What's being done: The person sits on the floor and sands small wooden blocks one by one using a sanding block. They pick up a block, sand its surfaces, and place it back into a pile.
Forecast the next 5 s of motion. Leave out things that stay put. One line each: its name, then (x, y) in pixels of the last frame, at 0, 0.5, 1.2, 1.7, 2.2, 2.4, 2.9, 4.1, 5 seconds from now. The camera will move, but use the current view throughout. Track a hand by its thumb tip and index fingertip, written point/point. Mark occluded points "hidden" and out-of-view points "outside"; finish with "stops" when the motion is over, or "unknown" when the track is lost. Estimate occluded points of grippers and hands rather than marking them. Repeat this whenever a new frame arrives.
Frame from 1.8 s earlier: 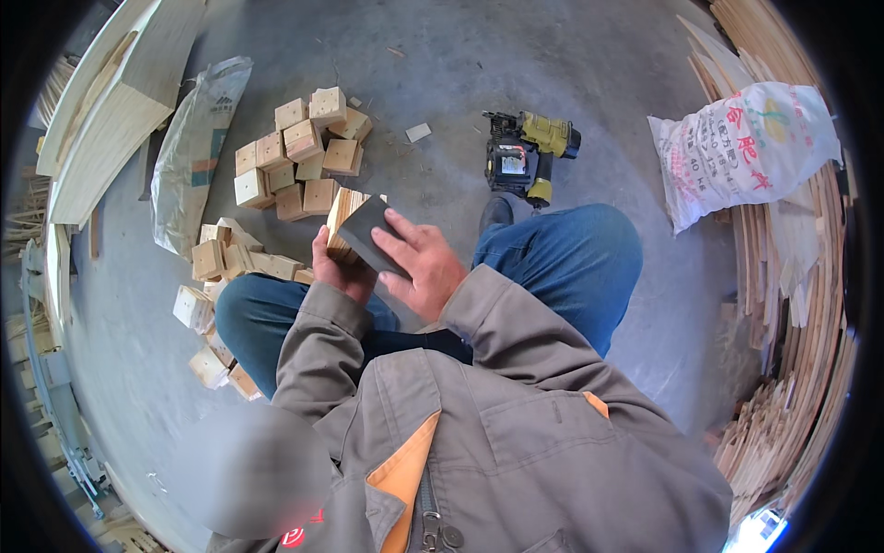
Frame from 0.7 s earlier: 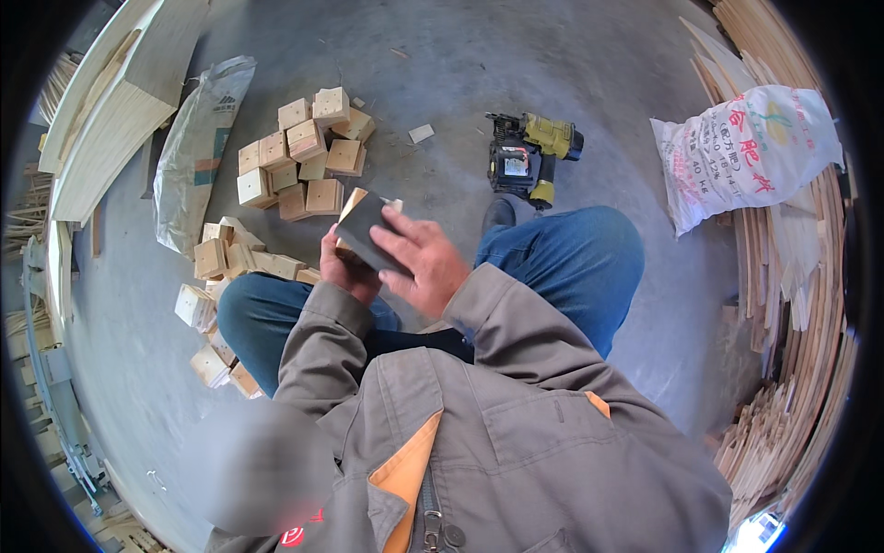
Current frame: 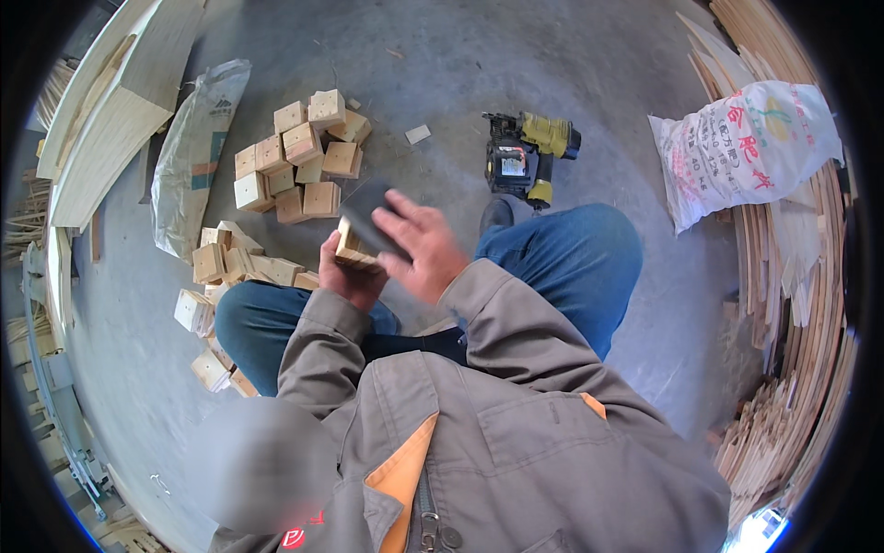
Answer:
dark sanding block: (373, 217) (435, 188) (421, 208) (417, 223) (410, 221) (401, 210) (398, 214) (420, 209) (426, 205)
layered wooden block: (359, 238) (364, 241) (360, 238) (340, 241) (336, 237) (338, 236) (335, 242) (355, 235) (376, 230)
left hand: (334, 231)/(367, 220) (330, 229)/(371, 221) (323, 229)/(365, 218) (315, 232)/(359, 218) (315, 232)/(360, 219) (315, 233)/(361, 219) (314, 235)/(360, 221) (319, 234)/(362, 216) (345, 236)/(361, 221)
right hand: (392, 256)/(388, 211) (441, 208)/(449, 174) (430, 223)/(433, 189) (418, 227)/(421, 201) (410, 230)/(423, 192) (408, 232)/(414, 196) (408, 229)/(410, 199) (425, 211)/(431, 193) (430, 210)/(433, 190)

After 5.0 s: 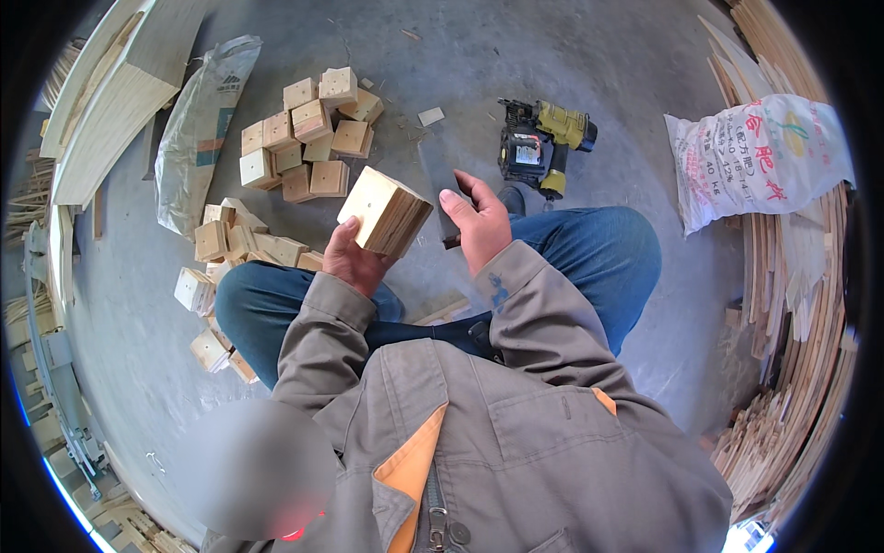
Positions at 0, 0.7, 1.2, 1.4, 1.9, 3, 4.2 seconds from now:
dark sanding block: (439, 189) (439, 184) (431, 190) (425, 189) (403, 188) (427, 177) (428, 181)
left hand: (354, 218)/(370, 202) (366, 220)/(395, 210) (367, 218)/(392, 209) (361, 216)/(390, 207) (352, 214)/(382, 207) (363, 216)/(394, 209) (343, 213)/(376, 201)
right hand: (444, 194)/(447, 174) (442, 195)/(452, 174) (428, 207)/(445, 173) (422, 213)/(438, 173) (409, 229)/(416, 184) (422, 212)/(436, 169) (422, 222)/(433, 180)

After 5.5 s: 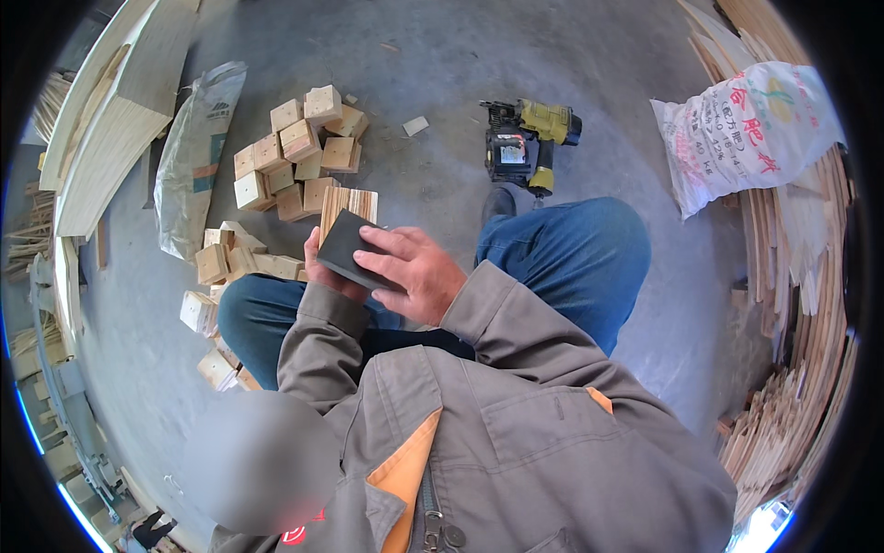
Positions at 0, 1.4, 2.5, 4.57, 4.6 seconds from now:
dark sanding block: (356, 250) (407, 207) (394, 222) (424, 188) (405, 191)
layered wooden block: (348, 218) (343, 220) (356, 220) (378, 226) (369, 222)
left hand: (312, 227)/(353, 211) (311, 228)/(343, 213) (337, 229)/(359, 218) (342, 225)/(372, 212) (340, 224)/(369, 211)
right hand: (385, 288)/(365, 247) (413, 213)/(414, 187) (400, 237)/(405, 202) (411, 217)/(423, 177) (406, 226)/(415, 184)

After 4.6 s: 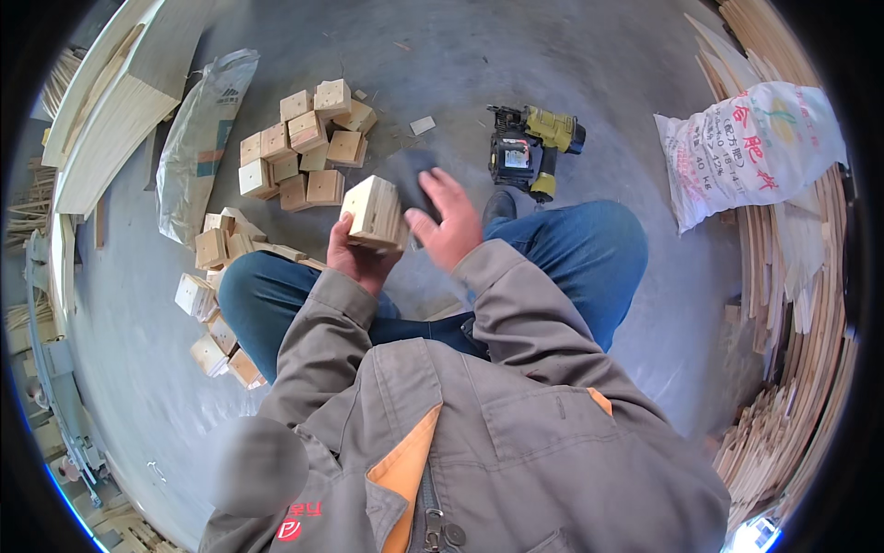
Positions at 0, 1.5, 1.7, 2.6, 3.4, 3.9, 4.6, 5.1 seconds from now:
dark sanding block: (413, 184) (441, 190) (448, 197) (452, 211) (459, 240) (461, 235) (457, 233) (438, 225)
layered wooden block: (374, 213) (198, 323) (250, 359) (344, 355) (352, 316) (356, 305) (343, 317) (343, 315)
left hand: (346, 212)/(375, 202) (191, 345)/(200, 321) (245, 371)/(249, 360) (339, 362)/(328, 359) (352, 320)/(335, 322) (350, 311)/(339, 309) (341, 330)/(331, 324) (359, 321)/(345, 315)
right hand: (411, 218)/(423, 178) (439, 200)/(454, 179) (445, 202)/(458, 183) (449, 217)/(460, 199) (443, 236)/(456, 213) (443, 241)/(454, 218) (444, 242)/(453, 219) (436, 234)/(446, 212)

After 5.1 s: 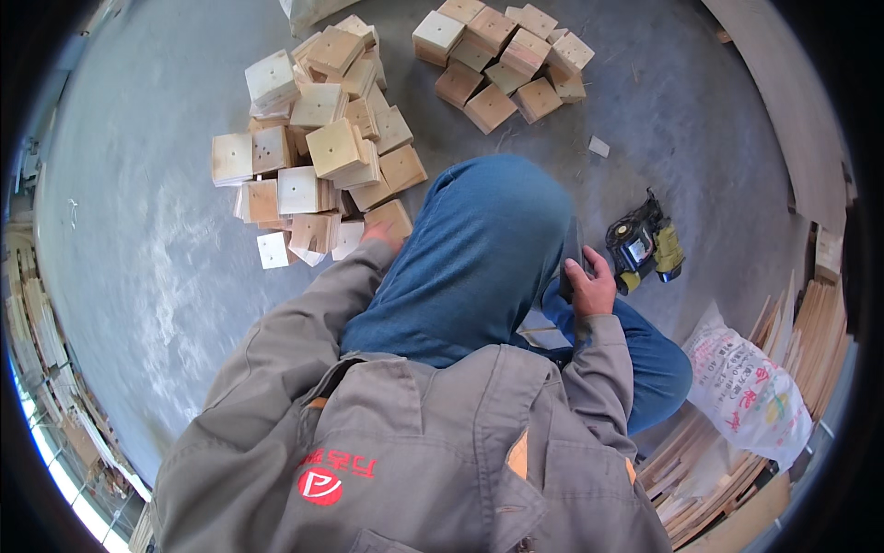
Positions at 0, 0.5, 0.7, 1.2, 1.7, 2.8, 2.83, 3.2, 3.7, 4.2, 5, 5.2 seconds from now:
dark sanding block: (570, 253) (592, 239) (606, 240) (600, 247) (580, 242) (598, 247) (600, 247) (618, 260) (607, 249) (619, 244) stops
pale-topped layered wooden block: (438, 36) (438, 36) (438, 36) (438, 36) (438, 36) (574, 156) (575, 171) (577, 211) (572, 209) (579, 227) (574, 225) (572, 216)
left hand: (401, 241)/(388, 222) (370, 187)/(362, 180) (366, 128)/(356, 121) (431, 49)/(396, 3) (435, 48)/(397, 13) (566, 144)/(551, 146) (566, 163)/(552, 165) (569, 231)/(562, 202) (556, 234)/(568, 201) (560, 258)/(577, 197) (574, 209)/(577, 218) (578, 212)/(574, 197)
right hand: (568, 262)/(581, 248) (587, 251)/(603, 238) (603, 253)/(617, 240) (597, 260)/(607, 248) (584, 255)/(588, 243) (606, 253)/(605, 240) (610, 254)/(608, 241) (623, 271)/(623, 252) (601, 257)/(623, 239) (631, 258)/(630, 236) stops

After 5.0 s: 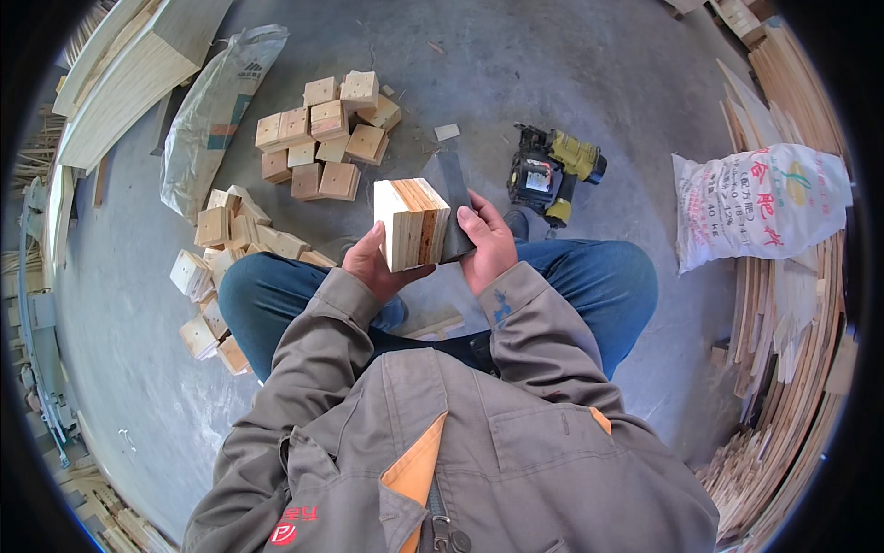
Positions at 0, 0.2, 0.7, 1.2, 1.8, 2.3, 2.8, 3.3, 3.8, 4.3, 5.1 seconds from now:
dark sanding block: (449, 203) (450, 206) (433, 222) (444, 220) (447, 218) (442, 224) (439, 214) (437, 213) (429, 224) (457, 224) (432, 222)
pale-topped layered wooden block: (410, 223) (399, 219) (377, 217) (389, 221) (394, 216) (393, 218) (393, 219) (395, 223) (390, 223) (400, 219) (381, 225)
left hand: (376, 218)/(411, 215) (371, 221)/(394, 204) (346, 208)/(370, 200) (337, 208)/(374, 198) (342, 204)/(377, 198) (363, 209)/(379, 208) (366, 210)/(371, 204) (375, 212)/(371, 206) (374, 213)/(368, 208) (360, 208)/(378, 202) (314, 211)/(374, 192)
right hand: (464, 209)/(456, 190) (461, 209)/(459, 191) (435, 236)/(445, 205) (446, 229)/(452, 206) (450, 224)/(456, 201) (445, 227)/(448, 206) (440, 249)/(448, 207) (434, 248)/(436, 212) (431, 258)/(432, 220) (456, 217)/(461, 196) (434, 241)/(443, 210)

